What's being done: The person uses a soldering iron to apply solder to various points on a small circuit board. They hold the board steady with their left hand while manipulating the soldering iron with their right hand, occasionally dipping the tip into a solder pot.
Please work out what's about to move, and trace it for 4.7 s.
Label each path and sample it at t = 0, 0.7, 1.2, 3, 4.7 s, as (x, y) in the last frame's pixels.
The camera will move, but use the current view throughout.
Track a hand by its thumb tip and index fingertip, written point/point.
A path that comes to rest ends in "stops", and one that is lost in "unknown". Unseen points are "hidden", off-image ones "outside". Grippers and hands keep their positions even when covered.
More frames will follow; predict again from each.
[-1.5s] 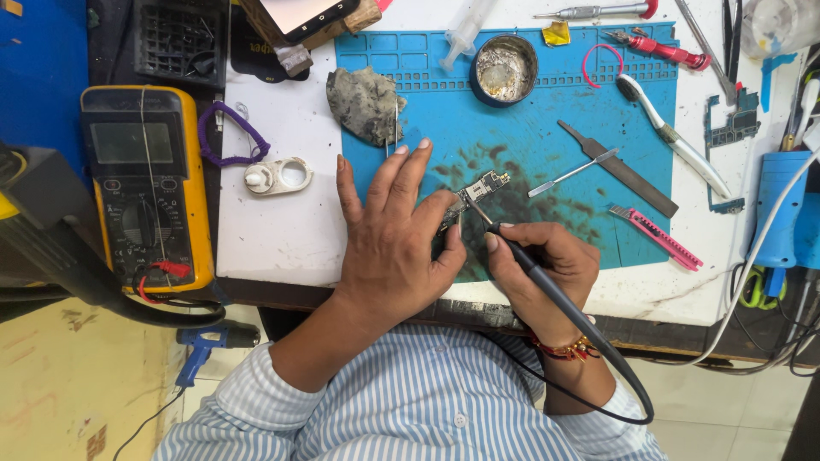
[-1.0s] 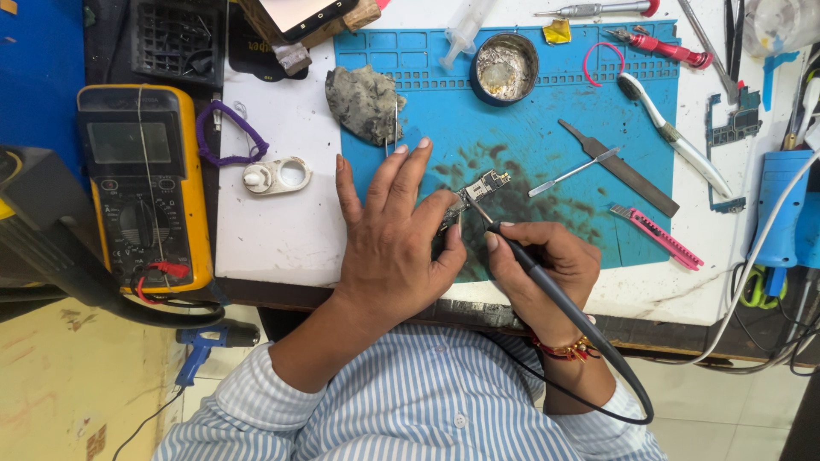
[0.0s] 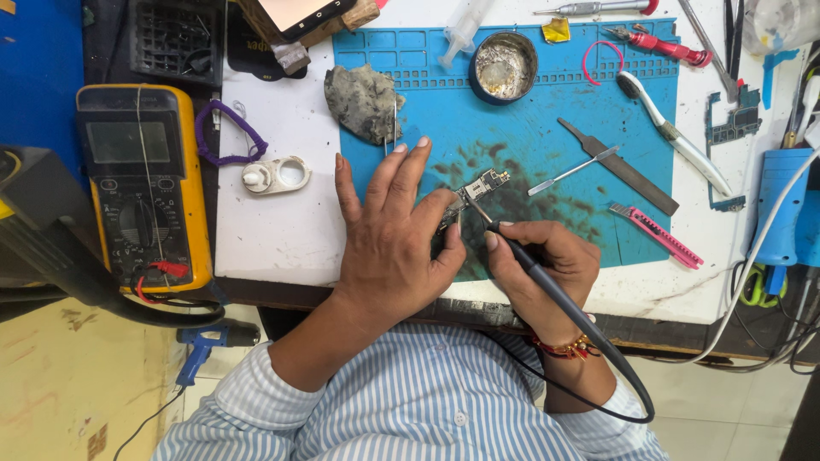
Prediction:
black soldering iron: (545, 280) (545, 280) (595, 189) (609, 11) (568, 263)
right hand: (493, 236)/(507, 228) (493, 237)/(505, 228) (536, 153)/(581, 131) outside (539, 234)/(555, 215)

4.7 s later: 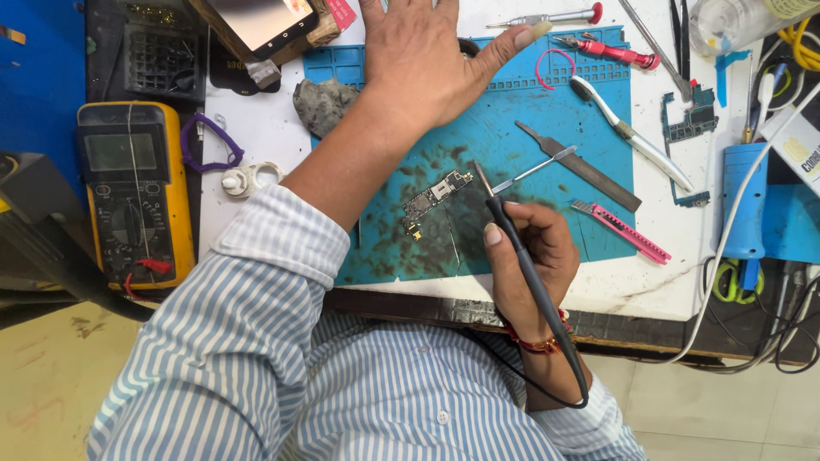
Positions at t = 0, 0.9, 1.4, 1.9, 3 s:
black soldering iron: (523, 256) (508, 271) (498, 278) stops
right hand: (494, 229)/(509, 210) (470, 236)/(482, 228) (458, 246)/(473, 237) stops

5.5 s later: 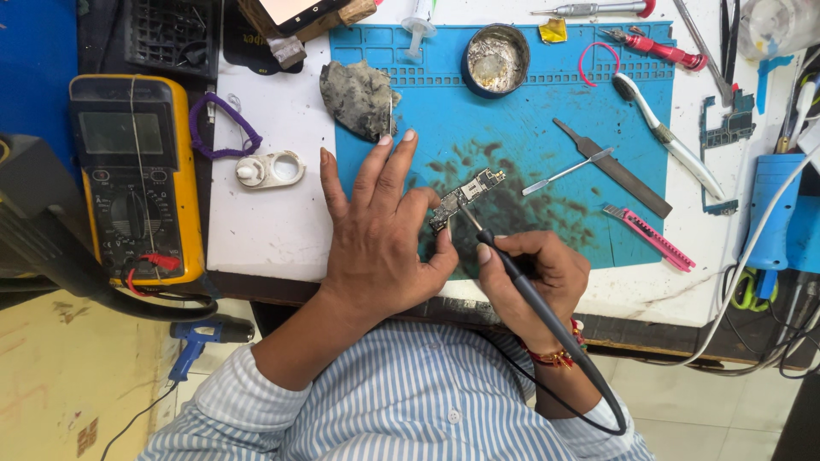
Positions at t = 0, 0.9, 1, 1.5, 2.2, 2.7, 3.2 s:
left hand: (445, 234)/(426, 210) (444, 234)/(427, 211) (446, 235)/(427, 211) (446, 234)/(427, 210) (445, 234)/(426, 209) (429, 153)/(361, 58) (415, 109)/outside

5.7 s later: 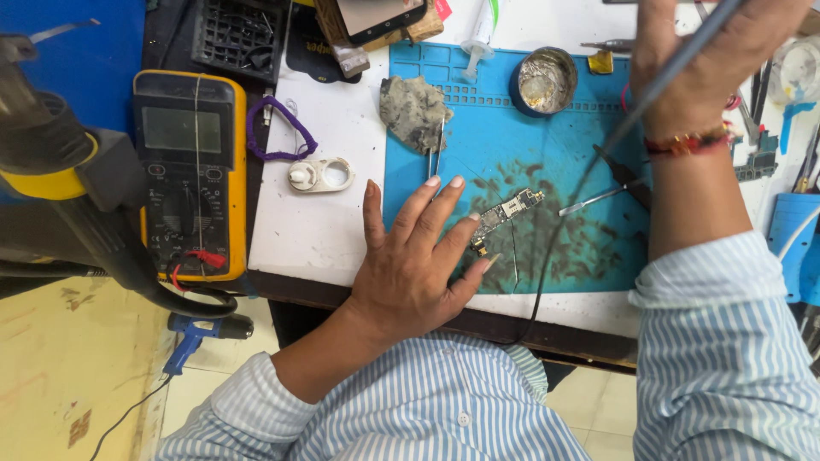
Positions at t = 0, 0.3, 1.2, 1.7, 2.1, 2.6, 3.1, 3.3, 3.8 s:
black soldering iron: (688, 49) (696, 148) (568, 306) (557, 304) (553, 305) stops
right hand: (675, 4)/outside (635, 109)/(711, 78) (528, 266)/(542, 259) (514, 267)/(529, 259) stops

